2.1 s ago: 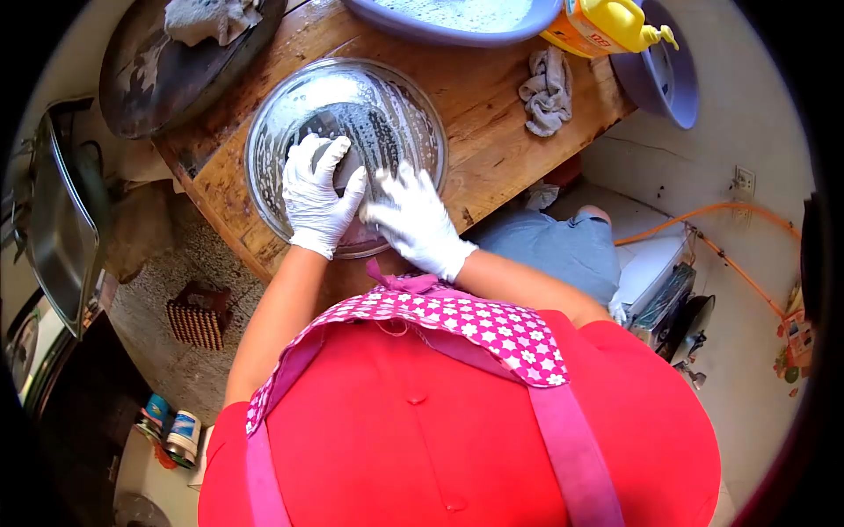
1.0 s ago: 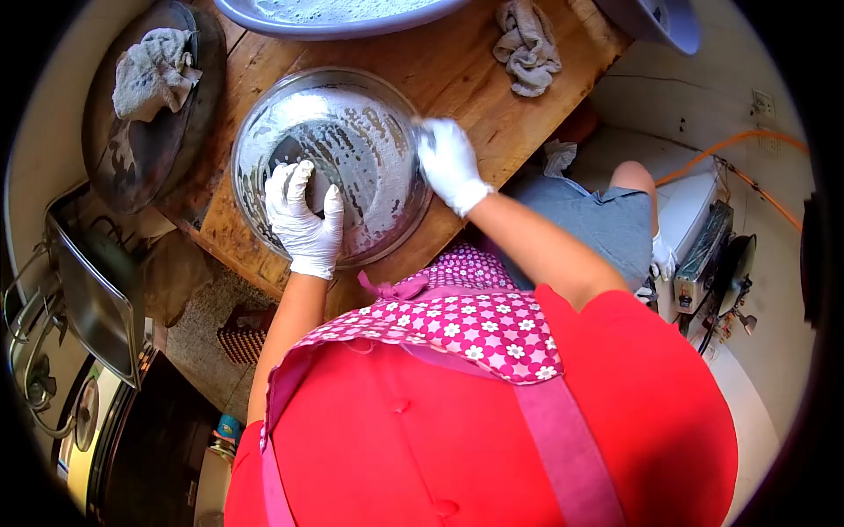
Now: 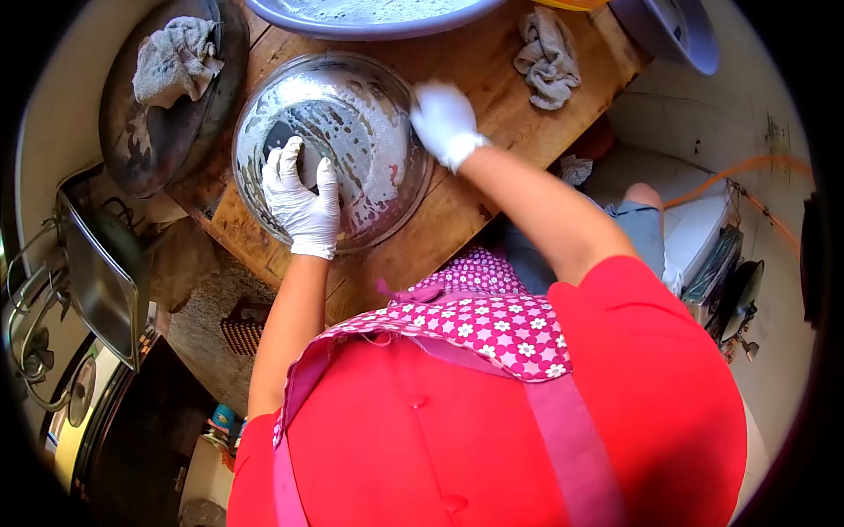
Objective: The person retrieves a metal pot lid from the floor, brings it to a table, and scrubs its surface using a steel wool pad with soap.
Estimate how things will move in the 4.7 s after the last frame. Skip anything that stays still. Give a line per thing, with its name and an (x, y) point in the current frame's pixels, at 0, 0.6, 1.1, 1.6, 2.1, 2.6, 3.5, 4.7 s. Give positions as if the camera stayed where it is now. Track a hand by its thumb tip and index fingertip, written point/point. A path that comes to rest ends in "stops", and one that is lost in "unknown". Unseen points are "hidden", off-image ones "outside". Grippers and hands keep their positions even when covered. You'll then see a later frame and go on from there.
round metal pot lid with knob: (332, 152) (335, 177) (316, 196) (327, 201) (329, 200) (320, 198) (328, 210) (326, 228)
steel wool pad: (417, 108) (491, 169) (398, 221) (416, 144) (409, 182) (322, 109) (397, 269) (378, 255)
left hand: (321, 164)/(295, 143) (324, 182)/(295, 175) (295, 192)/(281, 205) (278, 201)/(287, 213) (325, 215)/(278, 175) (326, 232)/(295, 194) (323, 222)/(293, 195) (326, 223)/(284, 181)
right hand: (413, 105)/(416, 103) (499, 139)/(478, 146) (392, 227)/(374, 198) (411, 146)/(402, 126) (411, 192)/(406, 162) (330, 114)/(322, 113) (390, 254)/(393, 249) (384, 254)/(389, 252)

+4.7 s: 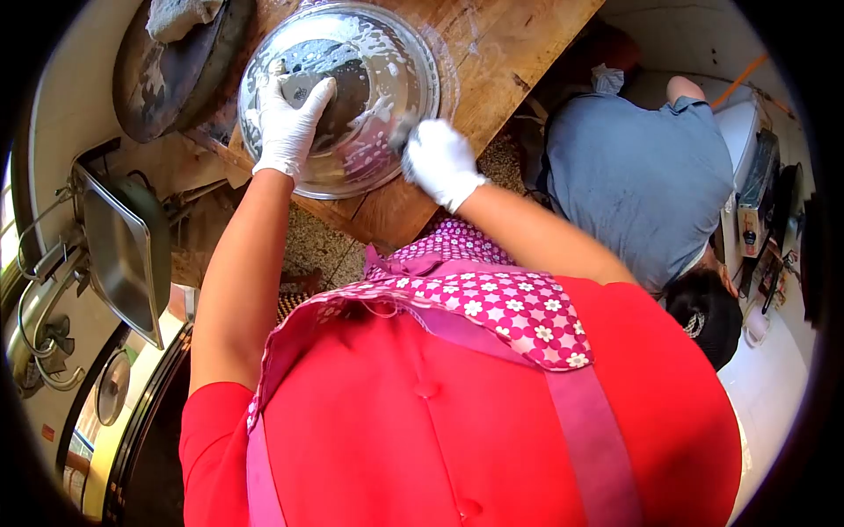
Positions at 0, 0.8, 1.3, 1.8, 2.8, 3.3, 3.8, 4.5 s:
round metal pot lid with knob: (339, 100) (334, 95) (321, 89) (314, 88) (314, 87) (315, 86) (311, 87) (308, 91)
steel wool pad: (405, 142) (356, 94) (389, 81) (417, 72) (363, 45) (317, 24) (317, 28) (347, 38)
left hand: (335, 80)/(291, 67) (335, 82)/(298, 75) (329, 85)/(281, 70) (329, 85)/(275, 65) stops
right hand: (411, 137)/(418, 139) (359, 116)/(349, 88) (345, 81)/(324, 73) (421, 73)/(405, 49) (373, 56)/(346, 48) (334, 33)/(313, 30) (341, 55)/(306, 32) (345, 46)/(327, 41)

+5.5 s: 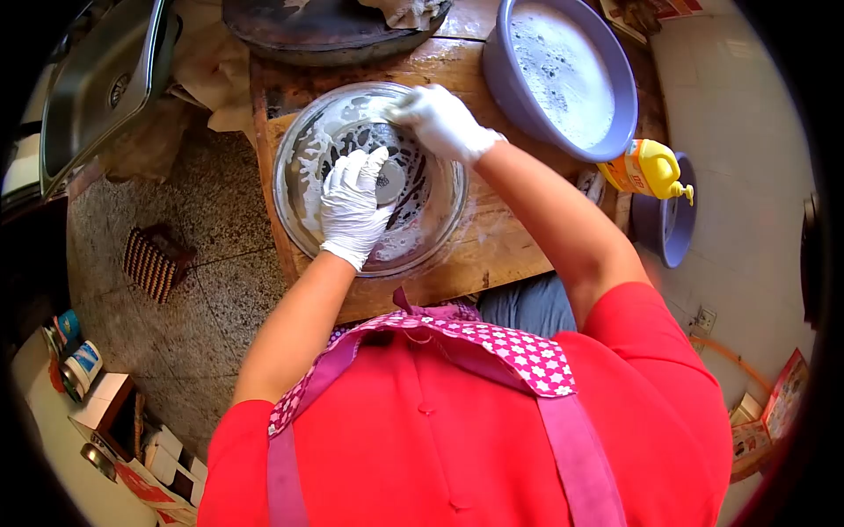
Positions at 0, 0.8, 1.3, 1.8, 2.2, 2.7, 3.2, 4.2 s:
round metal pot lid with knob: (372, 178) (371, 174) (374, 172) (377, 173) (380, 171) (386, 172) (392, 173) (395, 179)
steel wool pad: (404, 116) (420, 128) (392, 112) (394, 111) (419, 121) (426, 128) (428, 128) (445, 184)
right hand: (405, 115)/(388, 115) (419, 129)/(402, 125) (401, 112)/(378, 110) (401, 109)/(382, 103) (419, 124)/(400, 118) (426, 131)/(414, 123) (435, 136)/(417, 121) (447, 196)/(435, 173)

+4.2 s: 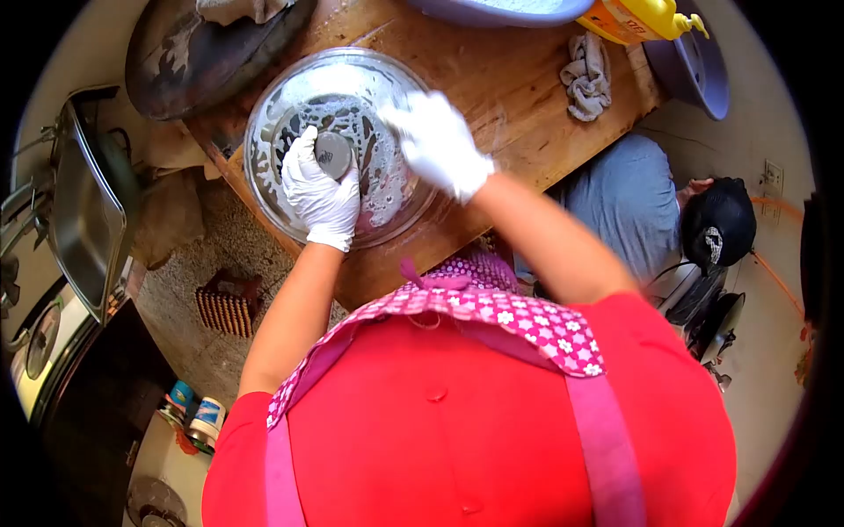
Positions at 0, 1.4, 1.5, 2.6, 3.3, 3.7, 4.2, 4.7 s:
round metal pot lid with knob: (343, 148) (359, 166) (359, 166) (358, 169) (349, 172) (344, 171) stops
steel wool pad: (398, 124) (381, 209) (378, 211) (378, 213) (403, 192) (419, 171) (393, 183) (378, 213)
left hand: (348, 157)/(310, 127) (362, 163)/(338, 144) (362, 162)/(338, 142) (362, 162)/(339, 153) (364, 163)/(340, 153) (363, 165)/(337, 150) (362, 158)/(341, 148) (360, 162)/(342, 155)
right hand: (406, 135)/(382, 118) (391, 221)/(375, 199) (393, 216)/(377, 195) (388, 224)/(371, 199) (411, 208)/(397, 195) (426, 186)/(414, 173) (398, 200)/(387, 188) (391, 228)/(370, 213)

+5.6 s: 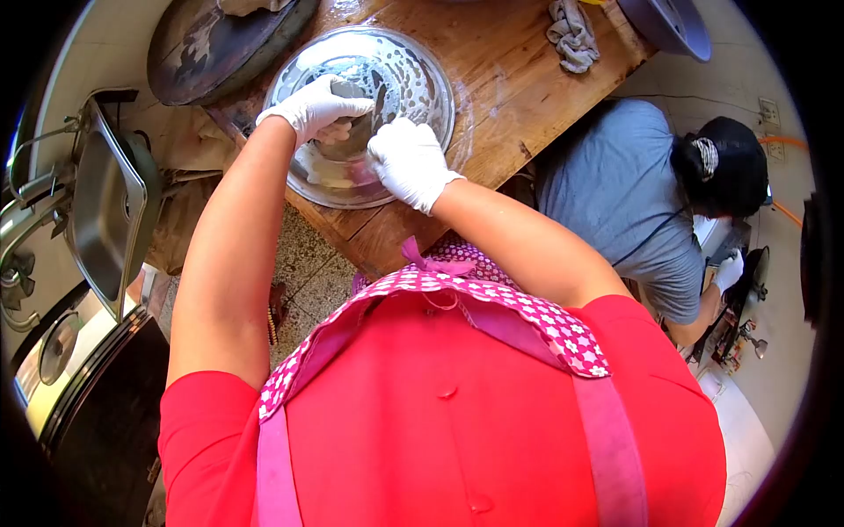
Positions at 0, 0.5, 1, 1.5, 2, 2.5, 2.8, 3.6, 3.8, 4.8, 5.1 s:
round metal pot lid with knob: (359, 116) (359, 115) (359, 112) (359, 101) (351, 98) (337, 103) (331, 110) (326, 121) stops
steel wool pad: (378, 155) (393, 139) (411, 115) (411, 72) (392, 56) (370, 42) (316, 67) (302, 82) (325, 51) (340, 48) (391, 42)
left hand: (377, 105)/(360, 105) (378, 104)/(359, 102) (375, 104)/(353, 99) (371, 102)/(349, 96) (373, 106)/(347, 96) (366, 92)/(332, 85) (368, 95)/(334, 89) (368, 96)/(339, 89) stops
right hand: (378, 159)/(385, 152) (393, 137)/(398, 136) (409, 109)/(415, 113) (377, 53)/(401, 31) (353, 57)/(358, 33) (336, 57)/(331, 34) (301, 91)/(289, 72) (286, 118)/(264, 93) (308, 82)/(278, 65) (308, 77)/(304, 46) (352, 52)/(343, 37)

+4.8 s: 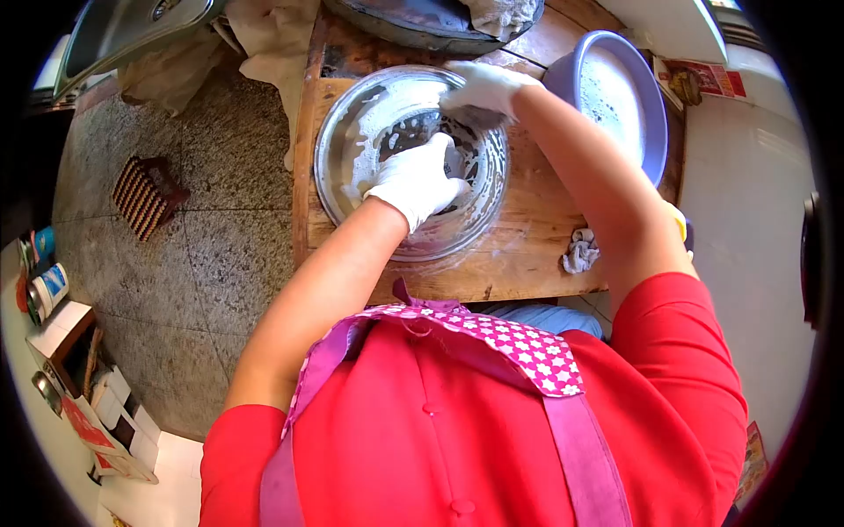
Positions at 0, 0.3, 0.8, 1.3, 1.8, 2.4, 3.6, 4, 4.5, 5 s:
round metal pot lid with knob: (411, 162) (413, 160) (426, 160) (438, 162) (445, 165) (445, 166) (436, 189) (424, 169) (434, 161) (443, 162)
steel wool pad: (475, 117) (501, 150) (507, 189) (516, 185) (461, 117) hidden (362, 219) (358, 187) (385, 124) (389, 117)
left hand: (465, 187)/(443, 148) (466, 189)/(445, 150) (471, 188)/(449, 150) (467, 187)/(442, 144) (463, 188)/(437, 144) (463, 188)/(433, 145) (350, 179)/(366, 180) (369, 159)/(362, 157) (415, 106)/(394, 85) (417, 98)/(397, 76)
right hand: (436, 110)/(452, 75) (474, 126)/(476, 100) (489, 164)/(495, 139) (492, 169)/(491, 128) (443, 110)/(443, 82) (424, 113)/(423, 89) (451, 194)/(447, 179) (444, 150)/(445, 136) (442, 153)/(444, 142) (443, 155)/(444, 144)

